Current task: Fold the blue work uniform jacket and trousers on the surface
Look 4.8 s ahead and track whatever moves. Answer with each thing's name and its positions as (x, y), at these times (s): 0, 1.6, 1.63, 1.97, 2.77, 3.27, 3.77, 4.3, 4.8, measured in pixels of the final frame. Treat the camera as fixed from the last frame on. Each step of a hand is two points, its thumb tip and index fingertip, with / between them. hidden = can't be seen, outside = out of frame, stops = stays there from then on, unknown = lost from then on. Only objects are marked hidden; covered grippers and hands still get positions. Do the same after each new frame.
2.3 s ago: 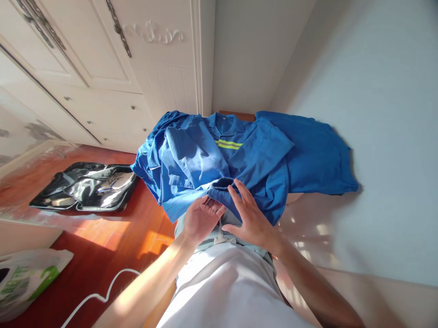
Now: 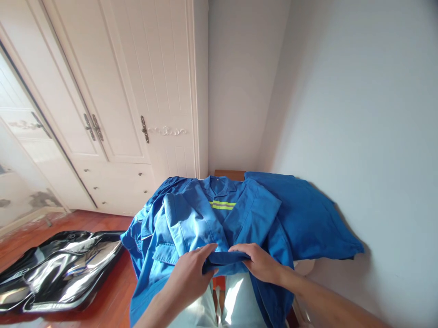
blue work jacket with yellow stripes: (219, 233) (209, 227) (209, 222) (218, 207) (217, 214) (220, 212) (221, 210) (219, 208) (214, 204)
left hand: (211, 271)/(218, 246) (185, 204)/(186, 207) (189, 197)/(190, 199) (205, 170)/(206, 172) (202, 178)/(201, 176) (214, 189)/(211, 184) (211, 189)/(206, 182) (184, 189)/(177, 182) (166, 224)/(159, 218)
right hand: (243, 262)/(226, 254) (237, 211)/(234, 214) (237, 203)/(232, 206) (233, 176)/(228, 177) (229, 185)/(229, 182) (230, 184)/(230, 179) (254, 180)/(257, 181) (269, 199)/(275, 195) (271, 214)/(275, 204)

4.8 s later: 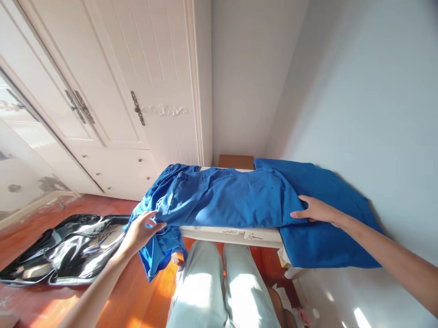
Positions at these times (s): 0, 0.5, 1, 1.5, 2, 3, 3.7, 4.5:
blue work jacket with yellow stripes: (220, 199) (226, 200) (223, 202) (213, 204) (219, 206) (226, 201) (220, 201) (224, 200)
left hand: (166, 222)/(158, 214) (148, 204)/(149, 205) (172, 198)/(167, 194) (158, 195)/(161, 193) (158, 213)/(147, 210) (157, 209)/(151, 211) (158, 218)/(157, 218) (196, 216)/(194, 213)
right hand: (289, 213)/(291, 198) (306, 206)/(303, 202) (223, 177)/(215, 174) (176, 181)/(176, 177) (177, 172)/(183, 173) (217, 224)/(210, 238) (256, 226)/(258, 226) (309, 207)/(311, 211)

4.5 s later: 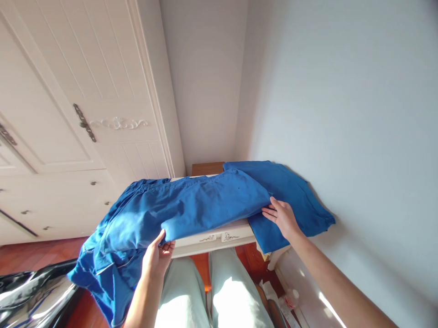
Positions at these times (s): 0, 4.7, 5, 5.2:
blue work jacket with yellow stripes: (195, 208) (205, 214) (197, 208) (196, 211)
right hand: (268, 197)/(271, 201) (235, 176)/(242, 178) (244, 172)/(246, 176) (243, 172)/(245, 171)

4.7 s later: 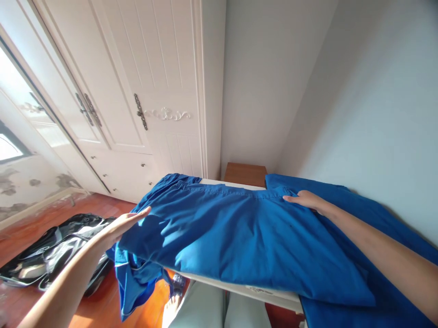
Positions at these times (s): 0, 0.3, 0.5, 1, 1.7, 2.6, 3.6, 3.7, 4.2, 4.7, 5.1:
blue work jacket with yellow stripes: (231, 235) (222, 234) (220, 238) (223, 234) (225, 232) (228, 237) stops
right hand: (282, 197)/(293, 203) (297, 195)/(300, 201) (296, 195)/(300, 194) (253, 198)/(256, 194) (280, 188)/(284, 184) (235, 202)/(239, 196) (268, 250)/(263, 228) (279, 252)/(273, 229) (311, 261)/(298, 236) (285, 251)/(288, 243) (234, 280)/(228, 252)

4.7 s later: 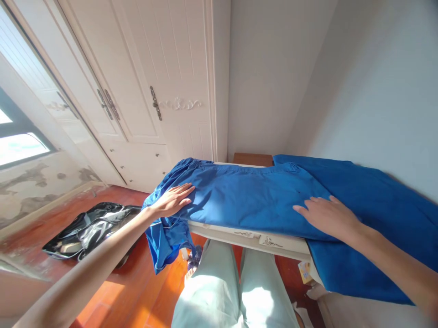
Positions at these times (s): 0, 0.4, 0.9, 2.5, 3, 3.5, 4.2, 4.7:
left hand: (191, 200)/(196, 187) (189, 199)/(194, 188) (189, 198)/(193, 187) (165, 204)/(161, 202) unknown
right hand: (293, 207)/(295, 204) (249, 232)/(243, 211) (285, 241)/(280, 215) (333, 207)/(350, 217) (337, 202)/(349, 212) (345, 207)/(353, 203) (228, 234)/(227, 226) (322, 199)/(312, 194)

